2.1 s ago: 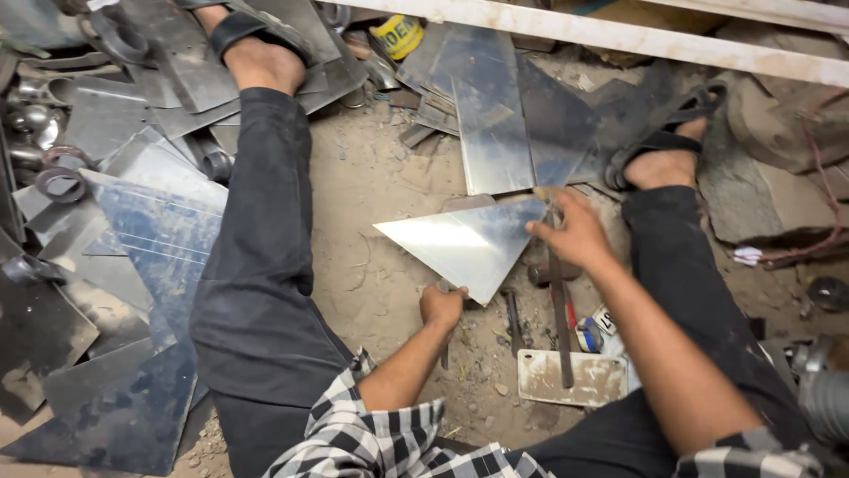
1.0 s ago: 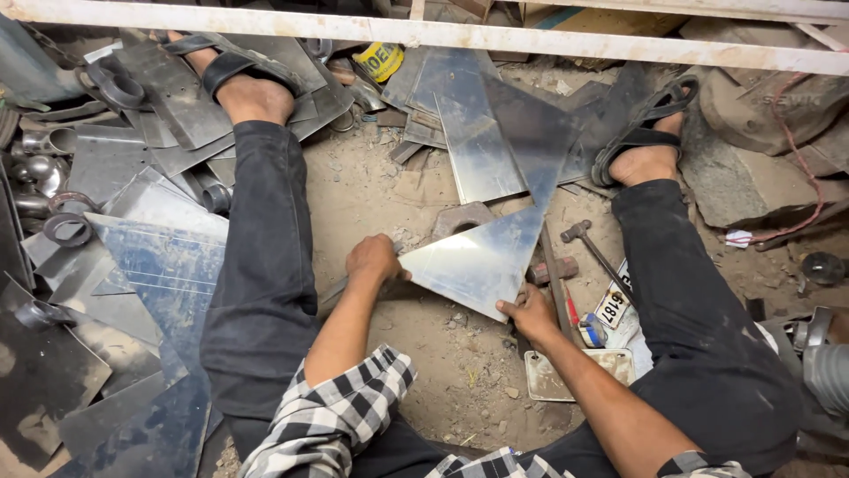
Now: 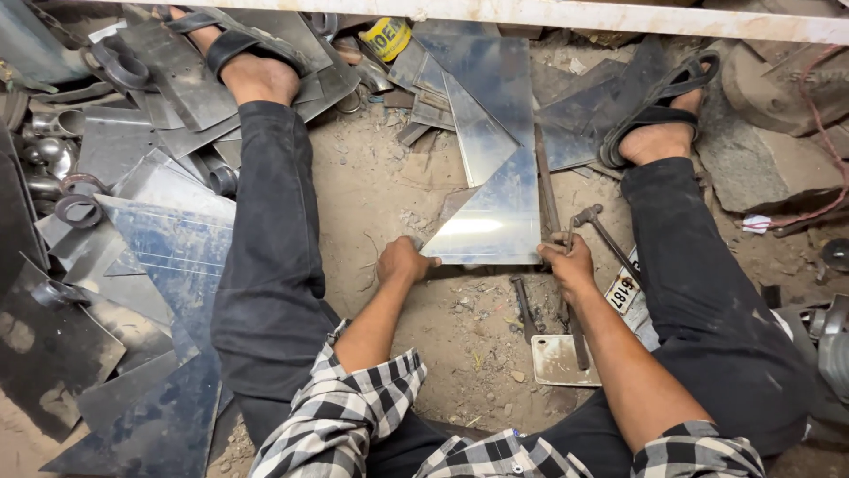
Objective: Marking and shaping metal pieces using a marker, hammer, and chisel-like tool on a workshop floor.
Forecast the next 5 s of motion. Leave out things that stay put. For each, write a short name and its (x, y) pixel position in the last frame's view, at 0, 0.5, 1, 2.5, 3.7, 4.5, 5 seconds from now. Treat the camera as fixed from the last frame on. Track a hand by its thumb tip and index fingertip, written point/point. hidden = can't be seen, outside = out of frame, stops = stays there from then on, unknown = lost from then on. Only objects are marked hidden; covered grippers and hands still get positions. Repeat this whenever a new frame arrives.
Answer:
flat chisel-like scriber: (568, 242) (571, 243) (579, 242) (480, 290) (486, 300) (488, 278) (488, 268)
left hand: (440, 262)/(415, 248) (442, 263)/(419, 250) (445, 253)/(419, 236) (440, 268)/(440, 270) stops
right hand: (542, 248)/(555, 237) (542, 251)/(553, 240) (550, 249)/(561, 240) (467, 304)/(467, 307) (472, 308)/(476, 304) (498, 295)/(496, 278) (492, 283)/(491, 272)

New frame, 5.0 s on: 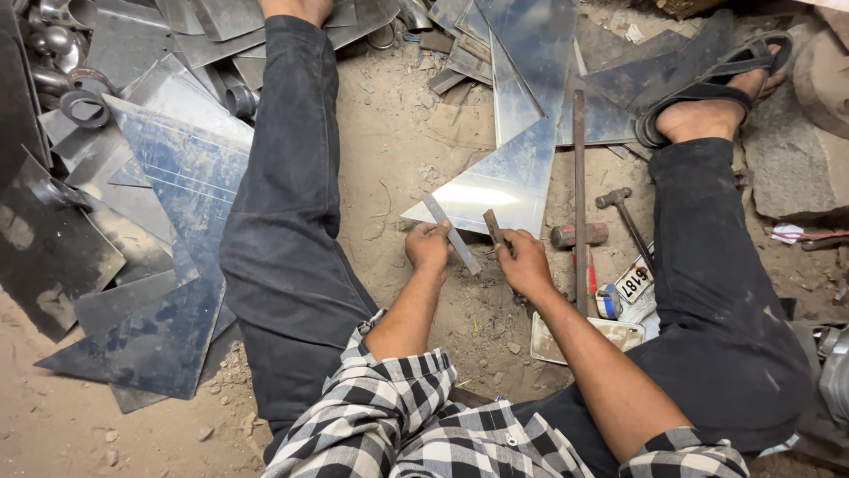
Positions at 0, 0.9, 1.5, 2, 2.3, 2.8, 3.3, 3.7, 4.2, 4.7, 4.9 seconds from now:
flat chisel-like scriber: (496, 232) (487, 231) (496, 228) (494, 228) (486, 226) (475, 228) (465, 237) (473, 230) (469, 235) stops
right hand: (498, 249)/(498, 237) (491, 247)/(491, 223) (503, 253)/(500, 226) (504, 247)/(506, 232) (497, 254)/(497, 234) (488, 251)/(486, 229) (479, 258)/(470, 233) (483, 256)/(479, 225) (482, 259)/(475, 228) stops

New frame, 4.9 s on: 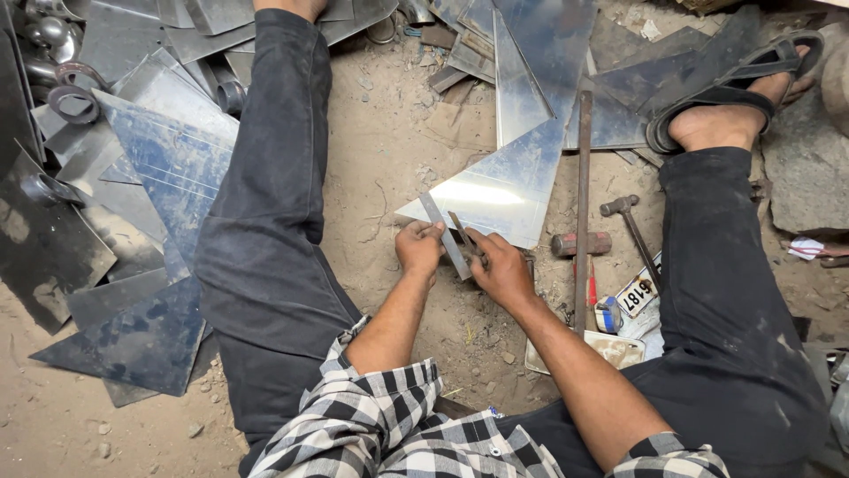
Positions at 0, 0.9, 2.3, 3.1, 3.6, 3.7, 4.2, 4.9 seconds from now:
flat chisel-like scriber: (463, 234) (458, 241) (459, 237) (459, 244) (469, 258) (477, 259) (465, 244) (460, 239)
right hand: (476, 260)/(469, 228) (471, 267)/(459, 237) (476, 264)/(459, 238) (479, 270)/(460, 244) (488, 276)/(465, 254) (494, 280)/(473, 257) (485, 270)/(470, 241) (477, 268)/(461, 240)

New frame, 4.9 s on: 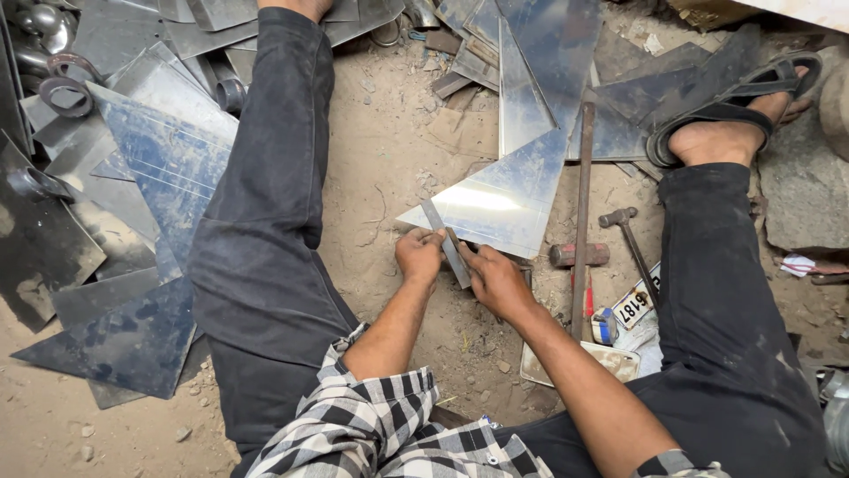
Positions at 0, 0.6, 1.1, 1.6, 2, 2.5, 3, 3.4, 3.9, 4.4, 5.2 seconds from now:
small steel ruler: (446, 243) (444, 241) (445, 244) (443, 242) (448, 243) (445, 242) (446, 243) (446, 243) (446, 242) (444, 241) (472, 259)
flat chisel-like scriber: (458, 244) (457, 247) (455, 242) (456, 245) (458, 249) (456, 246) (471, 250) (453, 237) (455, 242) (456, 246) (568, 229)
left hand: (443, 230)/(442, 232) (441, 230)/(440, 233) (441, 230)/(441, 234) (440, 230)/(439, 233) (441, 230)/(440, 233) (441, 230)/(441, 233) (442, 231)/(440, 234) (443, 231)/(441, 233) (442, 229)/(440, 233) (441, 229)/(441, 234) (467, 247)/(467, 241)
right hand: (474, 274)/(459, 245) (476, 274)/(458, 248) (473, 267)/(456, 243) (472, 272)/(455, 246) (477, 278)/(459, 251) (475, 272)/(456, 245) (490, 277)/(474, 249) (472, 268)/(454, 241) (474, 272)/(455, 245) (479, 274)/(459, 249) (568, 262)/(565, 242)

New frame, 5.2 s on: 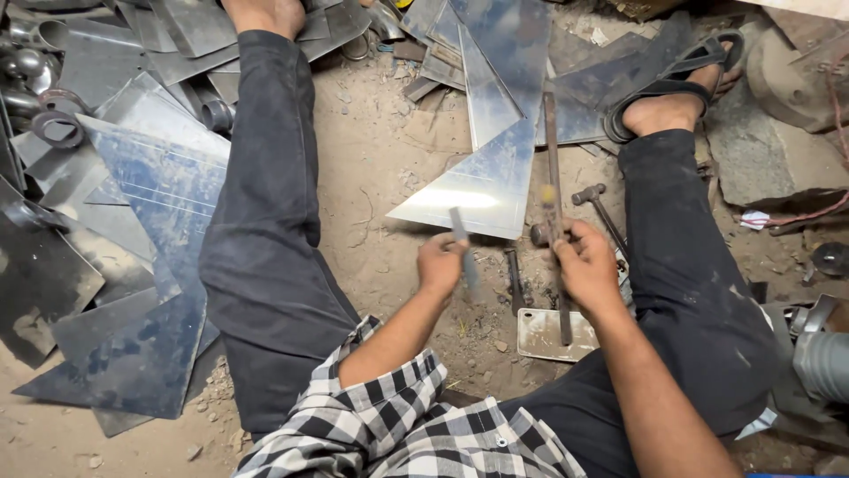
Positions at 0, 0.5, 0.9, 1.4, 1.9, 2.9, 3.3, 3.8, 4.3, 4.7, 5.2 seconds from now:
V-notched shiny metal sheet: (507, 159) (507, 159) (509, 160) (508, 154) (478, 157) (510, 166) (548, 156) (604, 167) (567, 191) (560, 198) (579, 191)
small steel ruler: (466, 255) (516, 250) (554, 224) (560, 221) (541, 233) (557, 221) (578, 199) (656, 187) (633, 196) (628, 193) (651, 188)
flat chisel-like scriber: (550, 212) (533, 261) (569, 236) (574, 230) (556, 237) (583, 212) (597, 201) (683, 197) (659, 202) (654, 197) (676, 196)
left hand: (460, 244)/(458, 239) (508, 242)/(509, 236) (431, 190)/(416, 163) (442, 181)/(427, 178) (397, 159)/(387, 165) (450, 182)/(427, 191) (469, 186)/(449, 205) (528, 255)/(520, 249) (533, 292)/(528, 293) (536, 311)/(541, 271) (552, 305)/(556, 263)
right hand: (554, 242)/(550, 225) (508, 269)/(514, 259) (540, 240)/(548, 237) (545, 228)/(550, 224) (532, 237)/(539, 236) (529, 224)/(539, 229) (553, 208)/(550, 207) (637, 218)/(625, 204) (619, 231)/(608, 215) (618, 228)/(605, 202) (640, 222)/(627, 203)

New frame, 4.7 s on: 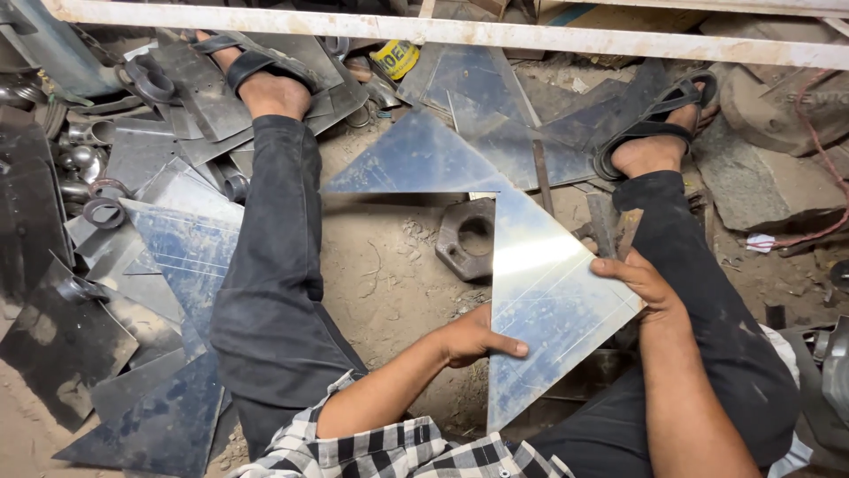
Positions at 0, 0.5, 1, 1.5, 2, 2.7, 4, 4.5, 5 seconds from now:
V-notched shiny metal sheet: (527, 239) (548, 232) (507, 253) (464, 247) (484, 250) (416, 248) (410, 241) (414, 244) (421, 246)
small steel ruler: (604, 231) (626, 225) (575, 235) (560, 217) (599, 229) (589, 251) (522, 270) (511, 279) (519, 281)
flat chisel-like scriber: (627, 232) (651, 230) (611, 229) (578, 228) (611, 236) (609, 240) hidden hidden hidden
left hand: (524, 349)/(531, 310) (541, 342)/(546, 302) (534, 362)/(535, 330) (510, 342)/(507, 319) (528, 331)/(527, 310) (477, 302)/(460, 300) (449, 290)/(440, 305) (364, 246)/(361, 246) (367, 244)/(371, 245)
right hand: (597, 264)/(585, 241) (620, 257)/(608, 240) (576, 264)/(565, 261) (557, 228)/(536, 237) (585, 230)/(572, 240) (592, 226)/(571, 237) (511, 276)/(520, 272) (496, 296)/(506, 284) (502, 298)/(508, 288)

